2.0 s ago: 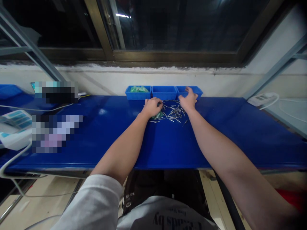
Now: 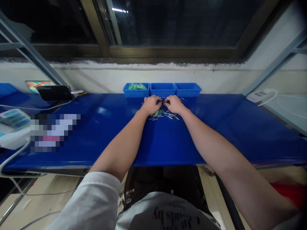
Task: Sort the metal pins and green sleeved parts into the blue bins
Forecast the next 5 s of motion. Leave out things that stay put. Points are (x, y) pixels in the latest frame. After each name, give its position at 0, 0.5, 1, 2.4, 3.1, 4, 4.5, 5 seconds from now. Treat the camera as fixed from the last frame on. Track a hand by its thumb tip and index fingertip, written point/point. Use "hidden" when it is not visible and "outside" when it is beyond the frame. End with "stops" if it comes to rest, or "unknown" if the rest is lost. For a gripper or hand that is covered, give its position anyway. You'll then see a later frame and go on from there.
right hand: (164, 103)/(163, 103) (164, 98)/(162, 98) (165, 97)/(164, 96) (170, 97)/(170, 91) (162, 105)/(160, 105) (162, 104)/(161, 106) (162, 105)/(162, 105) (165, 97)/(166, 100)

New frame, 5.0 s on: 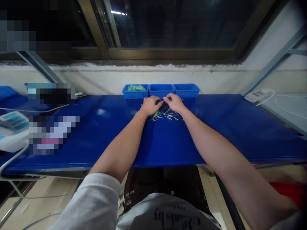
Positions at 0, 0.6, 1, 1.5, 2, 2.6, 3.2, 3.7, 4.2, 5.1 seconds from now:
metal pin: (163, 100) (163, 99) (174, 93) hidden hidden hidden hidden hidden hidden hidden
metal pin: hidden hidden hidden hidden hidden (162, 105) (161, 100) (162, 97) (162, 98) hidden
right hand: (164, 98)/(165, 101) (163, 99)/(164, 98) (172, 94)/(172, 88) (173, 93)/(180, 82) (172, 95)/(176, 85) (163, 107)/(162, 107) (164, 103)/(162, 103) (161, 98)/(165, 94) (159, 94)/(165, 97) (165, 100)/(166, 88)

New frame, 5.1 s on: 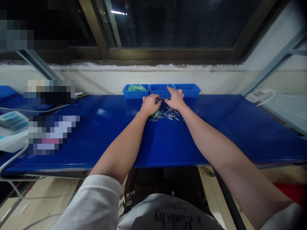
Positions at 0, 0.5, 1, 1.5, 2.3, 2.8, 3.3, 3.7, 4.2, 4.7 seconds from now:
metal pin: hidden hidden hidden (163, 105) (162, 99) (164, 98) (177, 92) hidden hidden hidden
right hand: (166, 100)/(166, 88) (166, 99)/(167, 88) (163, 107)/(163, 103) (163, 106)/(163, 107) (161, 100)/(163, 98) (164, 96)/(167, 98) (174, 96)/(176, 86) (171, 101)/(178, 85) (163, 106)/(165, 99) (164, 105)/(164, 105)

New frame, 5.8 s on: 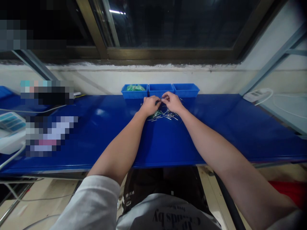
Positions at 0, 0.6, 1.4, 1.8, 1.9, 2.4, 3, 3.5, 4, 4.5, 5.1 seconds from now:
pile of metal pins: (168, 114) (168, 114) (168, 114) (168, 114) (168, 114) (168, 114) (168, 114) (168, 114) (168, 114) (168, 103) (165, 102)
pile of green sleeved parts: (156, 114) (156, 114) (156, 114) (156, 114) (156, 114) (156, 114) (156, 114) (156, 114) (156, 114) (155, 106) (157, 103)
metal pin: hidden hidden hidden hidden hidden (167, 102) (171, 98) (177, 86) hidden hidden hidden
green sleeved part: hidden hidden hidden hidden hidden hidden (155, 100) (147, 92) hidden hidden hidden
left hand: (160, 102)/(161, 102) (159, 101)/(160, 98) (159, 104)/(160, 102) (160, 104)/(160, 103) (160, 104)/(160, 103) (160, 104)/(160, 103) (157, 100)/(157, 100) (154, 93)/(149, 89) (151, 126)/(142, 104) (162, 116)/(151, 98) (166, 112)/(154, 98)
right hand: (162, 100)/(161, 97) (162, 98)/(162, 92) (165, 100)/(168, 89) (167, 102)/(173, 99) (167, 103)/(171, 100) (168, 103)/(166, 104) (169, 97)/(172, 97) (175, 81)/(173, 91) (174, 125)/(188, 106) (164, 108)/(178, 97) (161, 105)/(170, 99)

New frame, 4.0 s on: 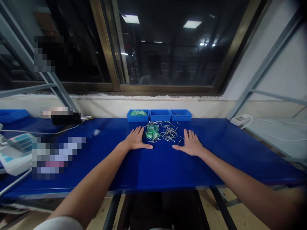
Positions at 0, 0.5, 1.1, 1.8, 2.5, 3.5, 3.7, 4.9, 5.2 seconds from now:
pile of metal pins: (169, 133) (167, 128) (165, 127) (164, 129) (165, 135) stops
pile of green sleeved parts: (153, 132) (156, 129) (158, 127) (159, 128) (159, 132) stops
left hand: (152, 148)/(144, 127) (162, 138)/(152, 121) (165, 134)/(155, 121) (165, 134)/(157, 122) (166, 135)/(159, 122) (160, 123)/(161, 125) (159, 123)/(160, 124) (157, 122)/(155, 121) (160, 124)/(157, 122)
right hand: (173, 146)/(185, 129) (164, 130)/(176, 120) (161, 127)/(169, 122) (161, 128)/(164, 125) (163, 128)/(161, 126) (163, 121)/(163, 121) (163, 122)/(162, 121) (173, 120)/(177, 112) (168, 124)/(168, 118)

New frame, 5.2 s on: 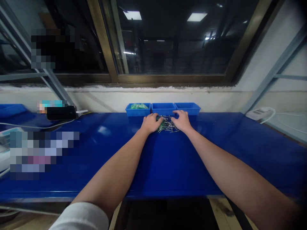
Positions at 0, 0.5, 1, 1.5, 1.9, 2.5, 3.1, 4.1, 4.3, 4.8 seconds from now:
metal pin: hidden (167, 121) (165, 116) (165, 116) (179, 110) hidden hidden hidden hidden hidden
right hand: (171, 118)/(172, 112) (167, 121)/(167, 123) (167, 115)/(165, 116) (167, 116)/(167, 115) (177, 113)/(179, 106) (174, 117)/(179, 106) (167, 122)/(165, 122) (167, 122)/(166, 122) (167, 119)/(165, 119) (167, 117)/(167, 117)

